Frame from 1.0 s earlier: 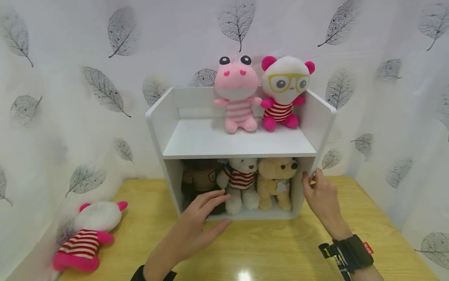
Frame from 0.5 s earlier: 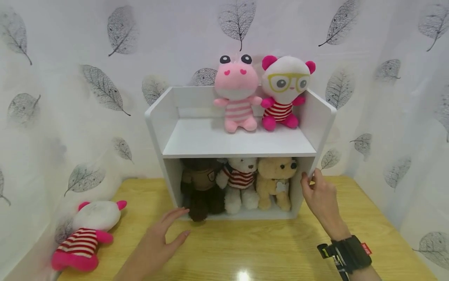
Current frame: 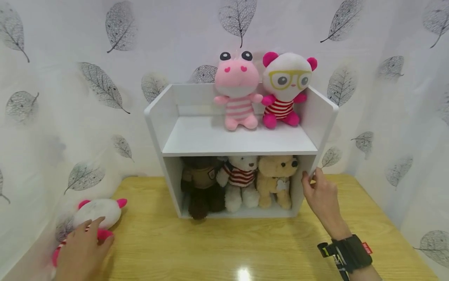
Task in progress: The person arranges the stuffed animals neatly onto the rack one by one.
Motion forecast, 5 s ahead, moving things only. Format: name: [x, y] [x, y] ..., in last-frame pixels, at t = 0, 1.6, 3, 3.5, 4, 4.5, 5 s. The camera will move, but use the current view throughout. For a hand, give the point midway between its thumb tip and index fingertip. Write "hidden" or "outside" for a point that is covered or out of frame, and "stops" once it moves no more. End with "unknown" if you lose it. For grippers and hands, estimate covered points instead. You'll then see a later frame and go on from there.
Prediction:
pink and white panda plush with yellow glasses: [90, 226] [121, 233] [124, 234] [123, 235] [124, 238] [150, 244] [170, 239]
left hand: [109, 228] [98, 229] [118, 245] [116, 242] [117, 246] [141, 257] [161, 248]

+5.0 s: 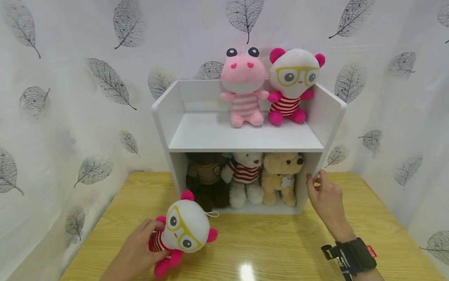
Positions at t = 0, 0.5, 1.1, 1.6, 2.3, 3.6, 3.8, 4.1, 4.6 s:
pink and white panda plush with yellow glasses: [177, 233] [195, 226] [207, 202] [214, 183] [207, 138] [198, 92] [197, 90] [196, 89] hidden
left hand: [167, 242] [185, 232] [194, 209] [201, 192] [199, 152] [193, 106] [192, 104] [192, 102] unknown

